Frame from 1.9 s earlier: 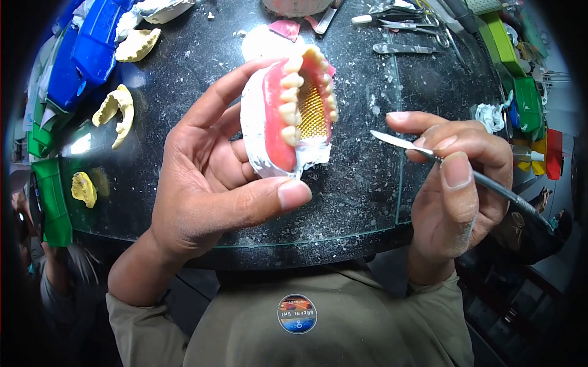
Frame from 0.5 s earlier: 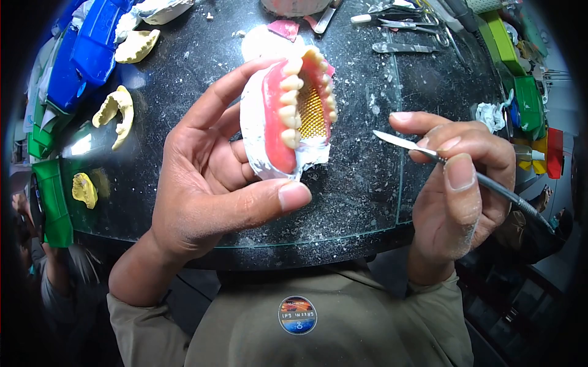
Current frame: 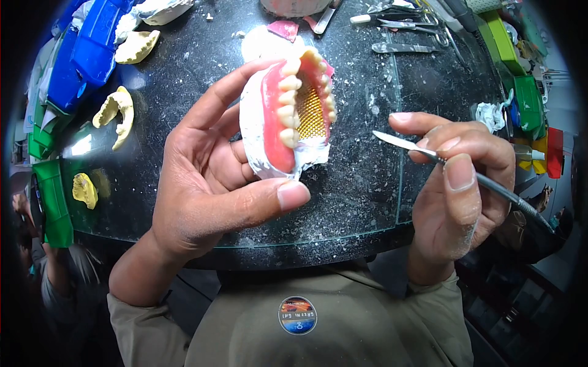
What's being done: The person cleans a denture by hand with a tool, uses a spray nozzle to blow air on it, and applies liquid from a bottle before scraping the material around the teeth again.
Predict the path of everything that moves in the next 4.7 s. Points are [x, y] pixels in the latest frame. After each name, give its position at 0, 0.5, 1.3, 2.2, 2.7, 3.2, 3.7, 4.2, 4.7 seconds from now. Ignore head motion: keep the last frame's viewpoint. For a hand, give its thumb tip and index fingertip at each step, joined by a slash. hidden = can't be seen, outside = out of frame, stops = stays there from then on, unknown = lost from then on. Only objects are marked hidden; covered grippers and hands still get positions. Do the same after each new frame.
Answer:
metal wax carving tool: [473, 175] [473, 175] [472, 175] [473, 176] [473, 175] [473, 176] [471, 174] [511, 210] [491, 213]
left hand: [306, 193]/[262, 61] [305, 188]/[266, 65] [278, 184]/[266, 78] [273, 182]/[266, 79] [259, 169]/[271, 89] [251, 168]/[274, 92] [236, 170]/[276, 92] [254, 175]/[266, 97] [249, 170]/[265, 97]
right hand: [464, 172]/[449, 143] [461, 173]/[449, 144] [461, 172]/[448, 143] [462, 174]/[449, 145] [464, 175]/[449, 145] [465, 175]/[450, 145] [461, 173]/[449, 144] [510, 198]/[510, 186] [484, 196]/[485, 190]

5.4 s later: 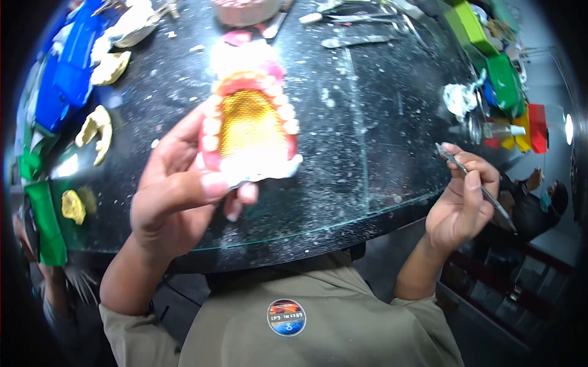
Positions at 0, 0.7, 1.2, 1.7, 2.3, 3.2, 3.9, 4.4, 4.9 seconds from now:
pink denture with gold mesh on white cast: [250, 128] [239, 130] [239, 129] [236, 129] [239, 130] [241, 122] stops
metal wax carving tool: [478, 185] [373, 155] [366, 152] [363, 150] [365, 155] [426, 153] [415, 159] stops
left hand: [213, 189]/[242, 108] [209, 200]/[245, 100] [209, 197]/[244, 101] [207, 195]/[243, 99] [211, 198]/[245, 101] [204, 188]/[242, 101] stops
right hand: [476, 179]/[470, 163] [309, 144]/[294, 129] [301, 142]/[290, 129] [296, 139]/[286, 126] [301, 140]/[291, 127] [410, 141]/[411, 126] [396, 149]/[400, 133] stops

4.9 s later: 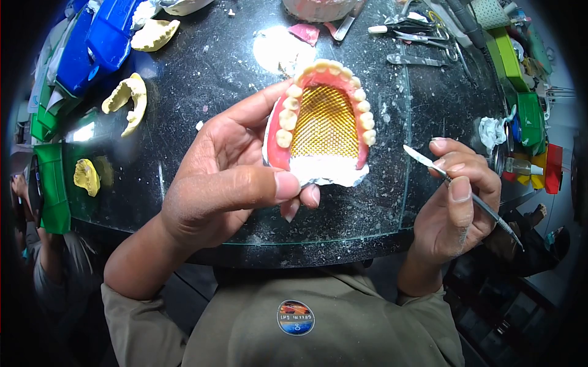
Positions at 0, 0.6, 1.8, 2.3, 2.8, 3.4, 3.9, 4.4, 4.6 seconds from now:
pink denture with gold mesh on white cast: [322, 124] [321, 124] [311, 129] [319, 134] [333, 137] [323, 133] [322, 132] [321, 131] [320, 128]
metal wax carving tool: [469, 193] hidden [489, 225] [488, 224] [500, 225] [472, 210] [466, 208] stops
left hand: [288, 192]/[310, 99] [286, 191]/[306, 97] [296, 188]/[288, 95] [285, 193]/[292, 95] [319, 216]/[310, 86] [330, 222]/[296, 69] stops

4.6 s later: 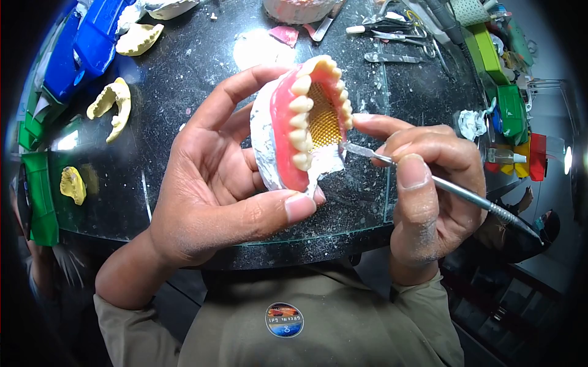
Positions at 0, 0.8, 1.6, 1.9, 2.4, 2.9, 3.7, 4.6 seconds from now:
metal wax carving tool: [447, 186] [487, 217] [479, 217] [478, 216] stops
right hand: [416, 169]/[407, 152] [485, 200]/[481, 190] [478, 203]/[473, 193] [477, 203]/[473, 193] [477, 203]/[473, 193] [477, 201]/[473, 193] [470, 199]/[467, 194] [467, 195]/[464, 190]

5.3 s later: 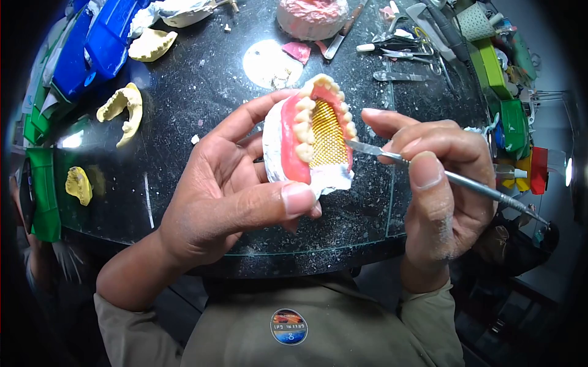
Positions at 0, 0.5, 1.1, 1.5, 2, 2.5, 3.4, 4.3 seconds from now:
metal wax carving tool: [457, 178] [443, 178] [440, 178] [439, 178] [438, 177] [436, 178] [441, 175] [474, 226]
left hand: [322, 195]/[296, 99] [334, 192]/[302, 101] [331, 191]/[298, 102] [334, 192]/[296, 102] [325, 202]/[291, 98] [334, 212]/[295, 95] [329, 193]/[293, 106] [313, 183]/[271, 104]
right hand: [429, 164]/[414, 151] [409, 158]/[399, 151] unknown

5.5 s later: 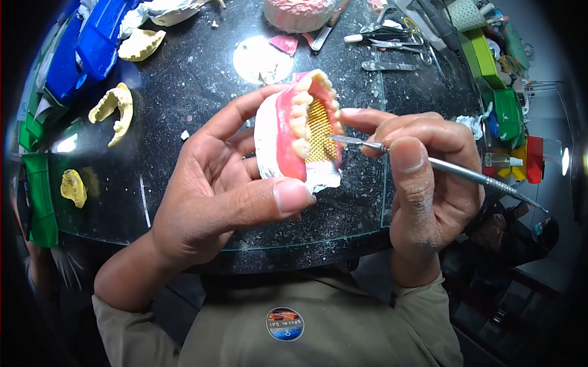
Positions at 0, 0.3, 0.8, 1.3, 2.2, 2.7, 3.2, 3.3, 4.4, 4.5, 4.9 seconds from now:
metal wax carving tool: [445, 167] [443, 169] [440, 167] [438, 167] [475, 167] [468, 219] [468, 218] [468, 218] [444, 163] [442, 162] [439, 164]
left hand: [322, 189]/[287, 91] [324, 190]/[286, 91] [325, 188]/[285, 93] [320, 186]/[284, 93] [305, 179]/[277, 93] [309, 171]/[269, 90] [293, 176]/[272, 83] [297, 178]/[275, 83] unknown
right hand: [415, 149]/[402, 140] [406, 150]/[396, 142] [402, 148]/[394, 137] [395, 150]/[388, 135] [482, 165]/[466, 146] [463, 205]/[464, 200] [463, 203]/[463, 197] [463, 203]/[462, 198] [413, 152]/[399, 138] [410, 150]/[398, 138] [402, 148]/[392, 137]

